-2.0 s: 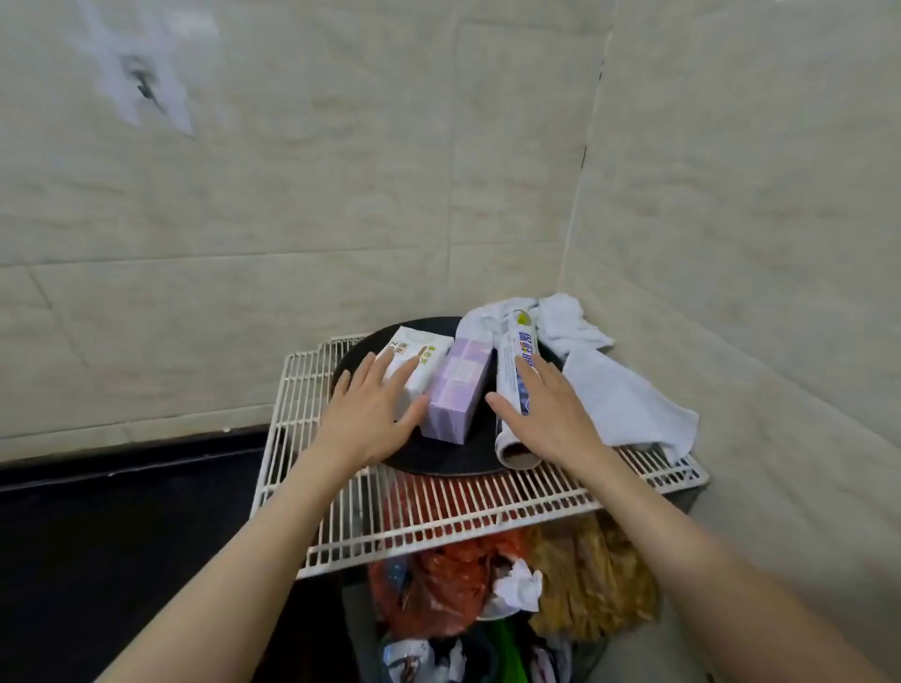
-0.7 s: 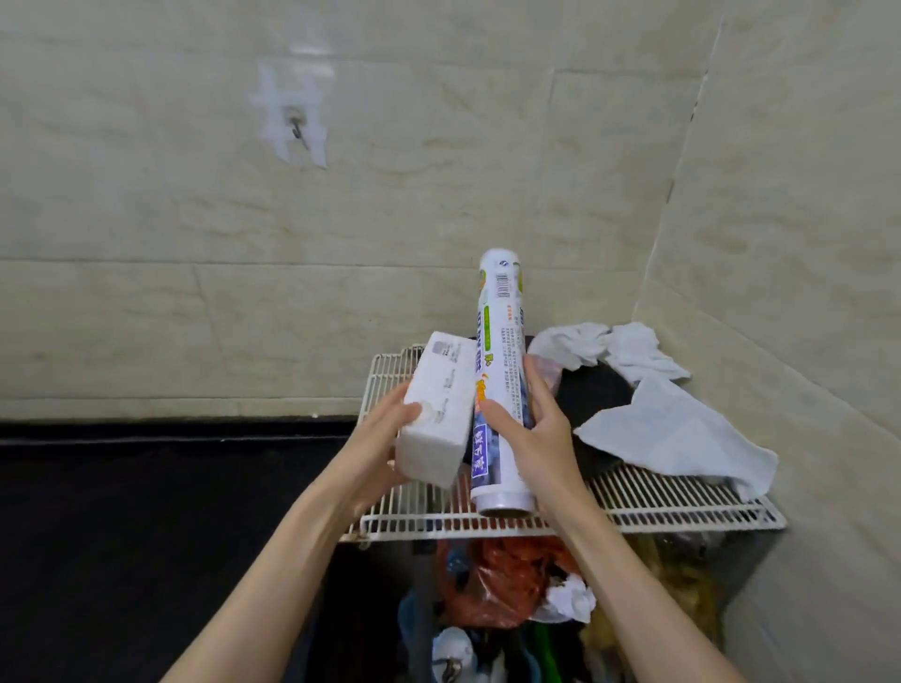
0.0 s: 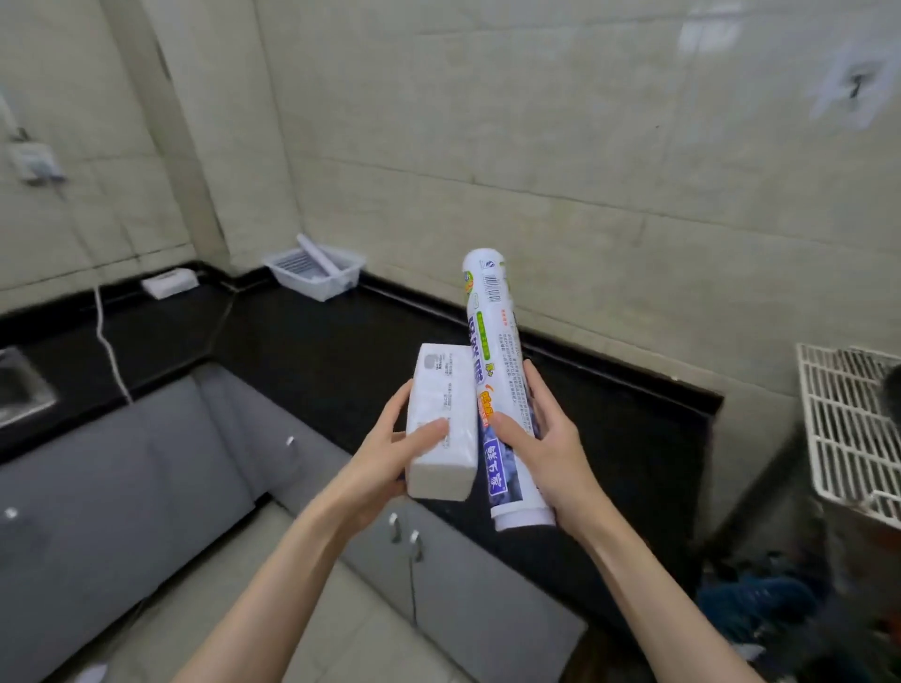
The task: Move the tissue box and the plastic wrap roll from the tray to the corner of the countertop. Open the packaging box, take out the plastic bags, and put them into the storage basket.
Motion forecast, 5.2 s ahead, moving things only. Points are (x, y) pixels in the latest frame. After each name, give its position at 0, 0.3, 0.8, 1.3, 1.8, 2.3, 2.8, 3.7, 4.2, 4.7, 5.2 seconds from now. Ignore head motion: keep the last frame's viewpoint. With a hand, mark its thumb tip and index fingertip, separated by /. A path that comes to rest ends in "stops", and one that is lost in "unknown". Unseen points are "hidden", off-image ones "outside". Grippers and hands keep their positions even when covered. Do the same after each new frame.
firm white tissue pack: (443, 420) (268, 419) (189, 328) (187, 317) (176, 302) (195, 290) stops
thick plastic wrap roll: (504, 389) (334, 374) (261, 293) (246, 286) (243, 288) (264, 284) (265, 285) (272, 291) stops
printed plastic wrap sleeve: (501, 377) (329, 365) (258, 287) (243, 282) (242, 284) (264, 283) (265, 284) (271, 289) stops
left hand: (450, 423)/(432, 377) (264, 418)/(250, 388) (189, 317)/(177, 312) (186, 306)/(181, 307) (179, 294)/(165, 291) (196, 295)/(192, 277) (191, 288)/(191, 272) (318, 309)/(335, 286) (489, 437)/(522, 413) (780, 484)/(827, 454) outside
right hand: (488, 415)/(519, 353) (325, 398)/(350, 346) (254, 305)/(268, 276) (240, 294)/(253, 274) (239, 297)/(250, 280) (263, 297)/(269, 281) (265, 299)/(272, 282) (337, 324)/(359, 299) (508, 487)/(559, 467) (880, 601)/outside outside

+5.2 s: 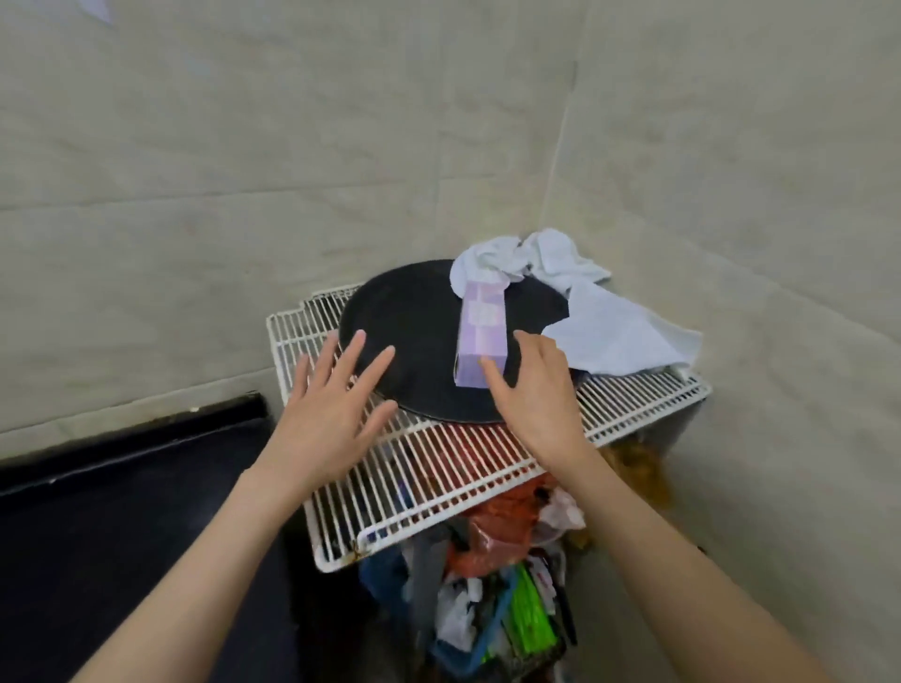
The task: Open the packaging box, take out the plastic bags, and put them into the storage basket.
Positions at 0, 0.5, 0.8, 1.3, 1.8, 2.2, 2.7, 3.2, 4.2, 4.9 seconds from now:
purple cardboard box: (481, 332) (428, 323) (119, 474) hidden hidden hidden hidden hidden hidden hidden
left hand: (391, 397)/(387, 338) (324, 425)/(303, 362) (52, 644)/outside unknown
right hand: (485, 356)/(513, 333) (442, 324)/(462, 287) (132, 473)/(151, 382) unknown

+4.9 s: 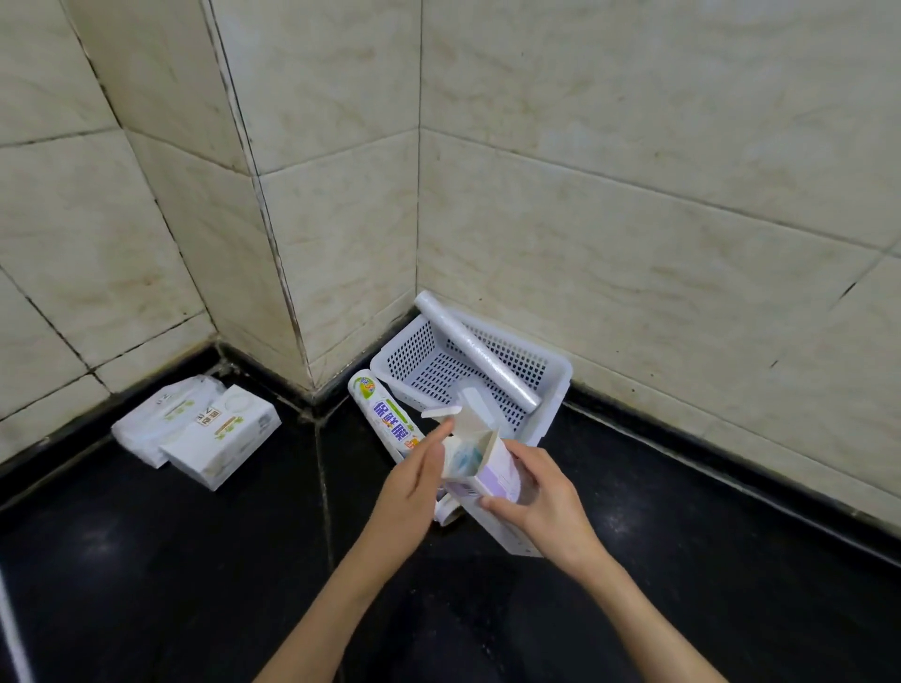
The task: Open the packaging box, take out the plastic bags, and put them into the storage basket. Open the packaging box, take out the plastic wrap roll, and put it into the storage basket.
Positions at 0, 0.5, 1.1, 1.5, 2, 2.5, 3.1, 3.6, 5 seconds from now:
purple cardboard box: (493, 490) (504, 399) (520, 440) (599, 492) (630, 491) (621, 467) (608, 460) stops
blue-striped zip bag bundle: (463, 458) (453, 459) (443, 461) (473, 466) (475, 439) (494, 428) (534, 376) (532, 369) (469, 418)
left hand: (443, 441)/(458, 415) (438, 426)/(464, 409) (447, 476)/(446, 441) (429, 486)/(433, 454) (440, 455)/(441, 429) (455, 428)/(466, 405) (465, 358)/(480, 349) (479, 396)/(489, 399) (409, 390)/(417, 360)
right hand: (476, 503)/(488, 442) (466, 442)/(440, 393) (497, 460)/(473, 402) (571, 483)/(566, 443) (597, 460)/(624, 452) (574, 400)/(577, 391) (534, 371)/(535, 379) (533, 367)/(533, 373) (441, 426)/(440, 416)

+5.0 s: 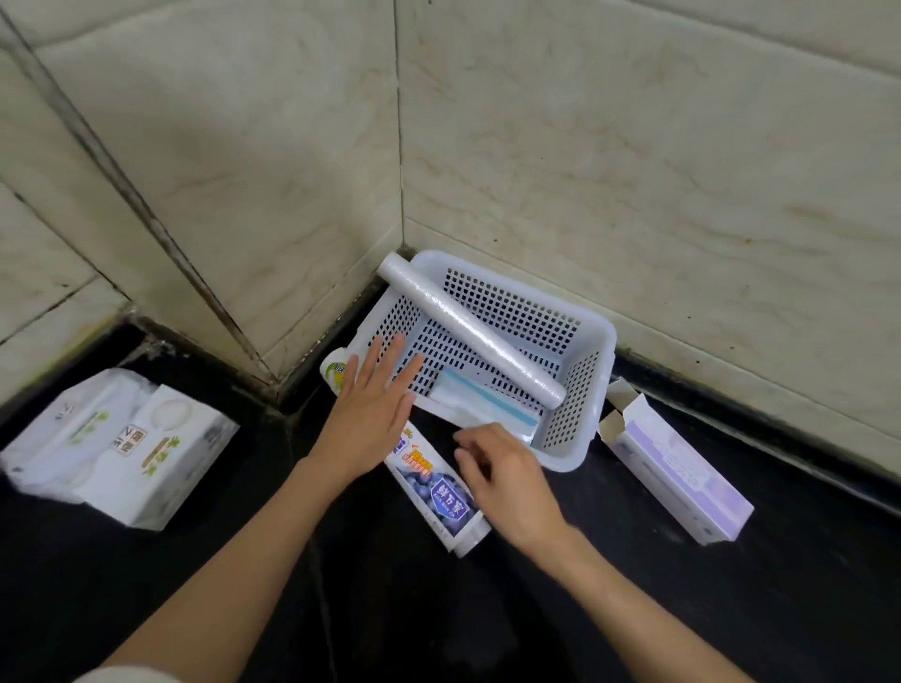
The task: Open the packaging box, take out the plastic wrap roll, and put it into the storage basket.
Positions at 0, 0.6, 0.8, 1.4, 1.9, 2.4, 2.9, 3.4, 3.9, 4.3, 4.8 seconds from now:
firm white tissue pack: (159, 458) (159, 458) (159, 458) (159, 458) (159, 458) (159, 458) (159, 458) (159, 458) (159, 458) (159, 458) (172, 444)
thick plastic wrap roll: (410, 453) (394, 441) (392, 453) (423, 498) (521, 522) (772, 489) (595, 377) (455, 320) (470, 314) (484, 319) (484, 319)
printed plastic wrap sleeve: (411, 456) (394, 442) (391, 454) (414, 495) (478, 508) (637, 551) (601, 537) stops
left hand: (407, 390)/(415, 345) (382, 490)/(372, 440) (392, 467)/(368, 460) (425, 521)/(419, 479) (498, 535)/(486, 483) (660, 568)/(631, 520) (474, 432)/(475, 394) (419, 393)/(415, 368) (417, 397)/(415, 365) (372, 459)/(371, 409) (169, 497)/(116, 441)
right hand: (457, 450)/(453, 430) (426, 517)/(447, 472) (421, 532)/(438, 492) (444, 497)/(417, 500) (534, 527)/(509, 512) (784, 492)/(759, 488) (602, 384)/(612, 366) (443, 339)/(457, 318) (472, 326)/(483, 302) (417, 370)/(426, 333) (282, 555)/(288, 472)

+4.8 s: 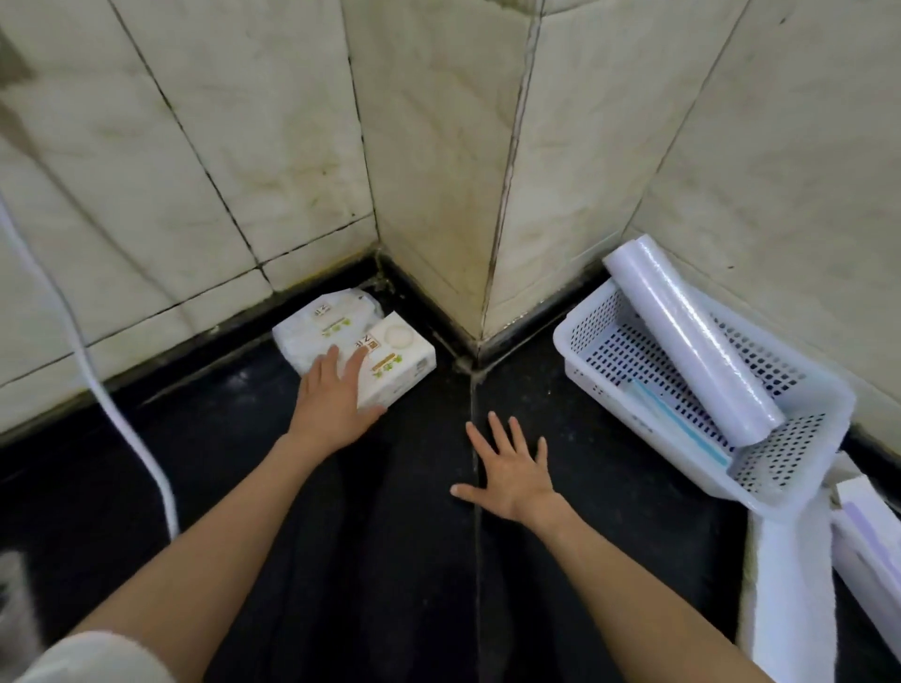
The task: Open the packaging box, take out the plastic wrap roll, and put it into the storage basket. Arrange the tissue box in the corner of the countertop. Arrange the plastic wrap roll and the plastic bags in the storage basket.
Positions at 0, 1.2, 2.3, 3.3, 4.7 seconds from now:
firm white tissue pack: (387, 362) (327, 301) (327, 293) (343, 319) (436, 299)
soft crumpled tissue pack: (327, 327) (327, 327) (379, 325) (326, 263) (486, 244)
left hand: (385, 402)/(361, 343) (325, 328)/(308, 280) (326, 326)/(303, 275) (334, 341)/(300, 306) (652, 335)/(682, 309)
right hand: (453, 487)/(469, 419) (445, 480)/(469, 419) (419, 342)/(416, 352) (361, 277)/(364, 293) (729, 345)/(729, 360)

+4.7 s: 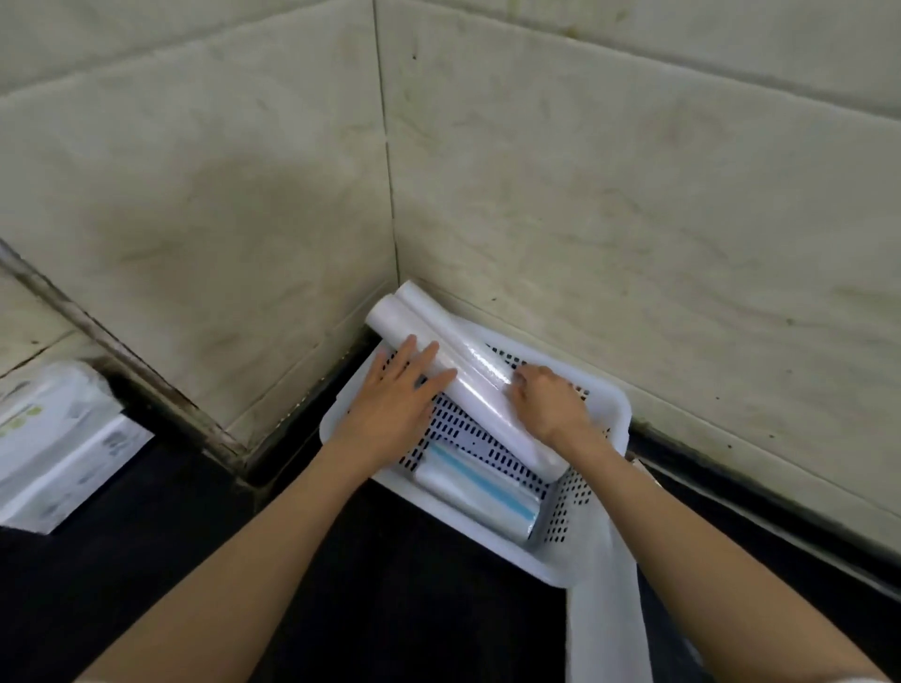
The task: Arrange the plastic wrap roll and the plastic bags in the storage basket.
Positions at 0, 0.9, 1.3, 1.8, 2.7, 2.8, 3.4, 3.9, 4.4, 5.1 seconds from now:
thick plastic wrap roll: (469, 389) (493, 369) (459, 348) (487, 362) stops
blue-striped zip bag bundle: (477, 489) (477, 489) (477, 489) (477, 489) (477, 489) (471, 475) (476, 481) (559, 417) (550, 420) (471, 485)
clear plastic bag bundle: hidden hidden hidden hidden hidden hidden hidden (478, 484) (483, 494) (415, 389)
thin plastic wrap roll: (476, 355) (525, 286) (474, 320) (455, 369) (465, 387) stops
left hand: (427, 397)/(451, 360) (455, 355)/(458, 314) (412, 300)/(408, 275) (387, 292)/(406, 290) (447, 423)/(454, 416) (470, 438)/(481, 430) (466, 480)/(470, 470) (443, 438)/(455, 432) (456, 478)/(468, 470) (405, 400)/(410, 384)
right hand: (511, 382)/(518, 394) (552, 359)/(563, 340) (513, 387)/(525, 363) (489, 416)/(499, 390) (499, 456)/(502, 450) (489, 477)/(495, 468) (480, 496)/(488, 488) (566, 434)/(567, 429) (554, 438)/(558, 433) (483, 490)/(489, 470)

